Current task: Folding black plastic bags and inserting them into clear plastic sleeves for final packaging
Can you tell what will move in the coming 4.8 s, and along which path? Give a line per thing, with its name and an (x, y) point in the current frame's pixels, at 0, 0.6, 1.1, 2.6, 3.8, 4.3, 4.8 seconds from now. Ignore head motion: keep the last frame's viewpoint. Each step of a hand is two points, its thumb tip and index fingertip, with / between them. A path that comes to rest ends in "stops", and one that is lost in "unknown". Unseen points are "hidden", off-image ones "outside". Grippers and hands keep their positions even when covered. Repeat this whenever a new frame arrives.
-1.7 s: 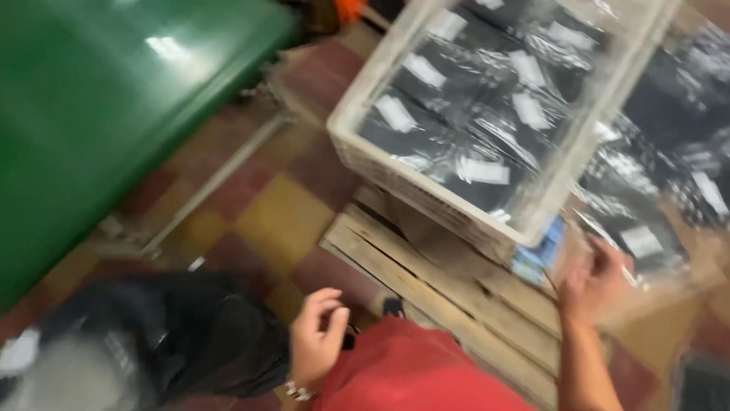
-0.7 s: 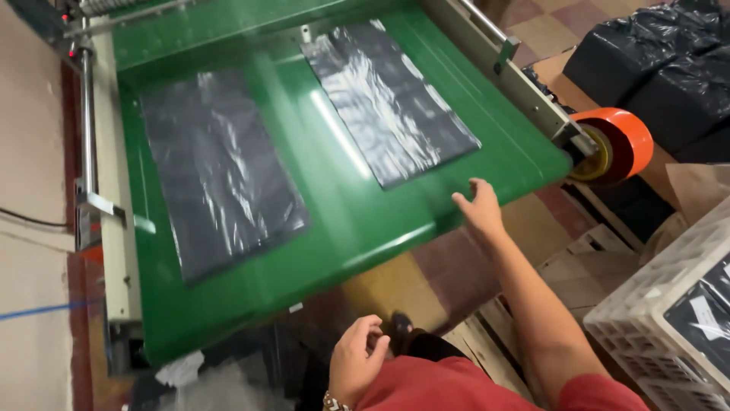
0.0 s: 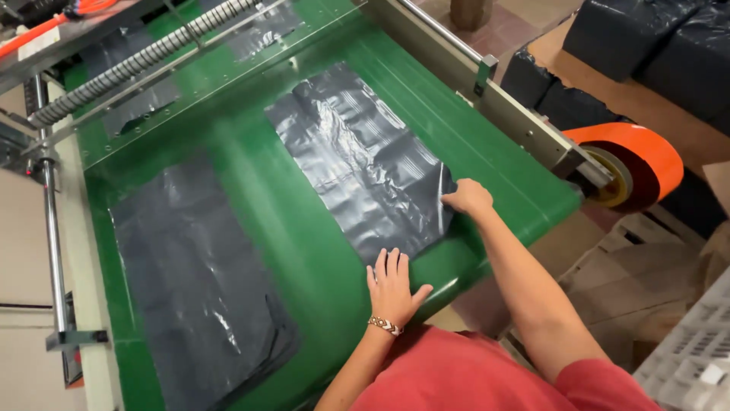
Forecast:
black plastic bag: (363, 163) (350, 169) (361, 200) (375, 220) (387, 218) (385, 221) (401, 237)
left hand: (430, 287)/(404, 257) (364, 301)/(361, 293) (306, 197)/(304, 198) (281, 236)/(324, 219) (352, 235)/(332, 221) (387, 263)/(358, 232) (400, 261)/(399, 268)
right hand: (436, 199)/(455, 192) (484, 245)/(464, 225) (382, 151)/(383, 149) (407, 168)/(410, 158) (425, 234)/(420, 214) (403, 209)/(403, 176) (415, 288)/(406, 284)

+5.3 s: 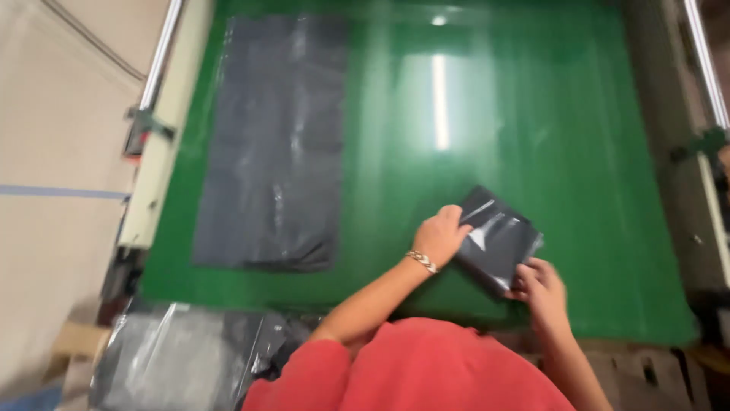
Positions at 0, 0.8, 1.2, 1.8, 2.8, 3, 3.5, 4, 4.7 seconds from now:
black plastic bag: (277, 143) (277, 143) (275, 154) (318, 178) (350, 174) (345, 167) (325, 182) (322, 185) (321, 192)
left hand: (471, 229)/(455, 217) (315, 255)/(298, 229) (292, 254)/(301, 234) (231, 189)/(225, 179) (313, 127)/(301, 112) (336, 149)/(334, 147) (236, 143)/(276, 149) (296, 159)/(288, 135) (281, 220)/(270, 175)
right hand: (518, 264)/(523, 260) (330, 226)/(327, 196) (309, 225)/(297, 225) (372, 202)/(382, 201) (369, 113)/(382, 91) (368, 108)/(373, 98) (366, 181)/(355, 175) (320, 174)/(323, 160) (334, 192)/(359, 158)

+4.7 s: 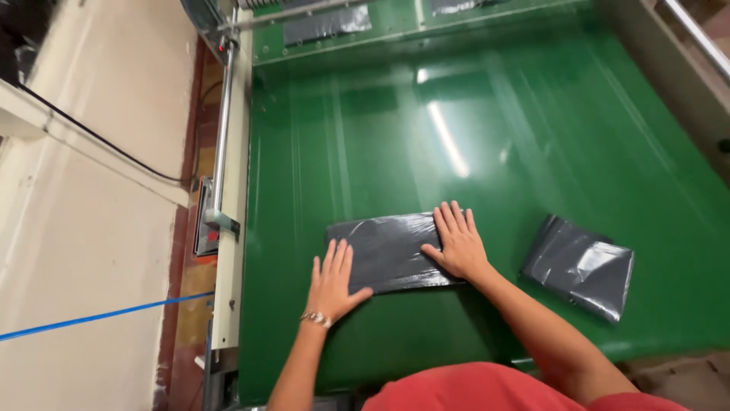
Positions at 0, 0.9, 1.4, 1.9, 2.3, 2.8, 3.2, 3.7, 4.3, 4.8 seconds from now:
black plastic bag: (394, 251) (429, 278) (436, 279) (482, 310) (573, 290) (593, 268) (600, 275) (472, 338) (448, 304) (448, 305)
left hand: (375, 289)/(351, 247) (386, 271)/(392, 279) (413, 266)/(389, 261) (458, 326)/(451, 314) (533, 264)/(510, 259) (566, 238)/(537, 239) (591, 249)/(553, 231) (448, 352)/(427, 339) outside outside
right hand: (418, 249)/(434, 211) (449, 296)/(448, 311) (458, 284)/(452, 288) (491, 317)/(500, 289) (615, 292)/(640, 260) (626, 269)/(654, 243) (610, 271)/(628, 222) (477, 306)/(471, 292) (456, 292)/(459, 285) (453, 293)/(457, 287)

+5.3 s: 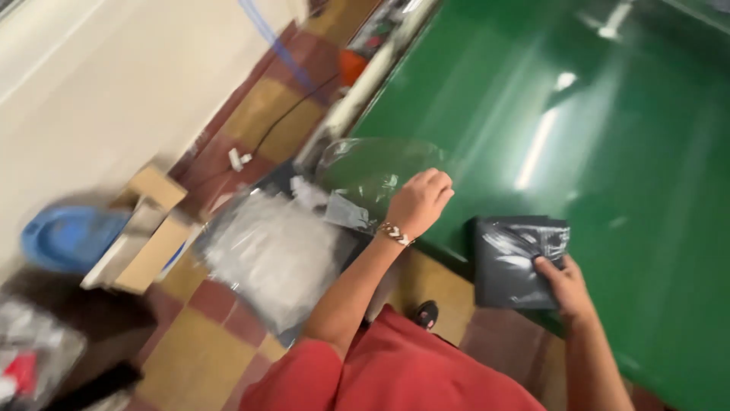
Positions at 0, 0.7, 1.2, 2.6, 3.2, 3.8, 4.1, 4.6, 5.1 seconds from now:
black plastic bag: (519, 263) (559, 302) (531, 265) (504, 242) (510, 246) (564, 238) (517, 170) (471, 189) (471, 189)
clear plastic sleeve: (376, 183) (482, 187) (487, 177) (488, 192) (500, 199) (564, 238) (531, 177) (479, 201) (479, 201)
left hand: (448, 191)/(442, 193) (517, 239)/(514, 222) (542, 220)/(531, 205) (479, 227)/(465, 226) (475, 228)/(466, 230) (519, 231)/(508, 246) (483, 221)/(476, 230) (302, 202)/(295, 200) (300, 183)/(294, 188)
right hand: (536, 261)/(539, 258) (584, 302)/(584, 298) (561, 267)/(564, 261) (544, 205)/(537, 209) (552, 224)/(551, 231) (611, 249)/(629, 263) (614, 172)/(620, 185) (570, 233)/(572, 235) (588, 297)/(586, 301)

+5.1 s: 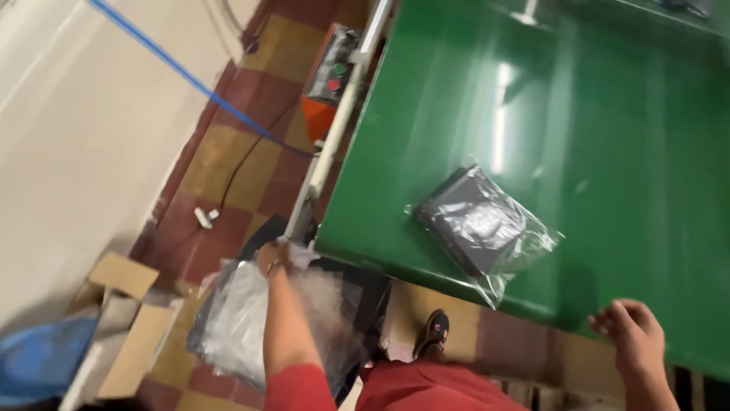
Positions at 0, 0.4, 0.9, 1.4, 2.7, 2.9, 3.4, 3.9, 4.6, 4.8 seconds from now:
black plastic bag: (471, 220) (471, 220) (471, 220) (466, 213) (471, 229) (471, 233) (557, 341) outside outside outside
clear plastic sleeve: (482, 231) (482, 231) (479, 228) (455, 222) (470, 233) (468, 234) (550, 239) outside outside outside
small white paper label: (297, 253) (351, 308) (541, 308) (527, 290) (460, 203) (454, 194) hidden hidden outside outside
left hand: (285, 243)/(279, 249) (333, 311)/(329, 315) (518, 299)/(514, 283) (494, 275)/(490, 254) (521, 233)/(528, 200) (517, 245)/(519, 222) unknown
right hand: (611, 304)/(610, 308) (490, 325)/(484, 304) (552, 312)/(548, 308) (545, 293)/(538, 290) (529, 265)/(496, 253) (495, 277)/(478, 269) (559, 320)/(571, 286) outside outside outside

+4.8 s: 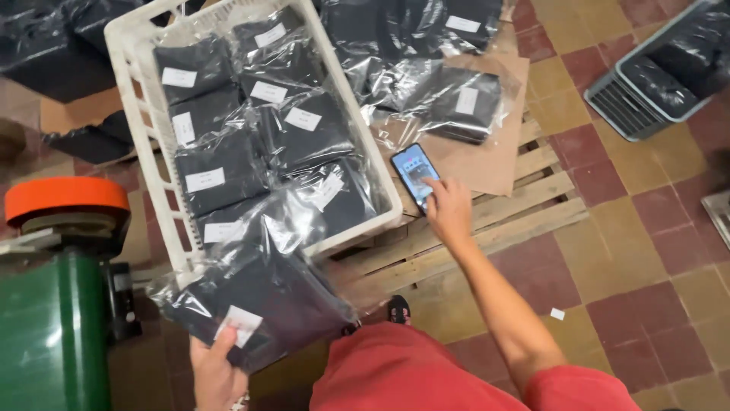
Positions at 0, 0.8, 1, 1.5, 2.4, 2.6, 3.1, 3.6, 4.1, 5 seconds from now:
black plastic bag: (262, 308) (167, 105) (210, 92) (216, 115) (201, 117) (203, 118) (203, 118) hidden hidden hidden
clear plastic sleeve: (258, 291) (167, 100) (212, 88) (218, 113) (203, 116) (204, 116) (204, 116) hidden hidden hidden
small white paper label: (240, 325) (158, 110) (195, 91) (203, 116) (188, 116) (182, 114) (182, 114) hidden hidden hidden
left hand: (233, 328)/(217, 308) (149, 115)/(122, 110) (182, 91)/(170, 105) (192, 120)/(177, 116) (244, 92)/(227, 79) (225, 72)/(215, 67) (128, 348)/(143, 350) outside outside outside
right hand: (432, 197)/(423, 180) (477, 230)/(475, 219) (508, 258)/(509, 245) (488, 257)/(488, 248) (484, 283)/(485, 272) (484, 283)/(482, 271) (402, 291)/(384, 286) (277, 374)/(272, 390) outside outside

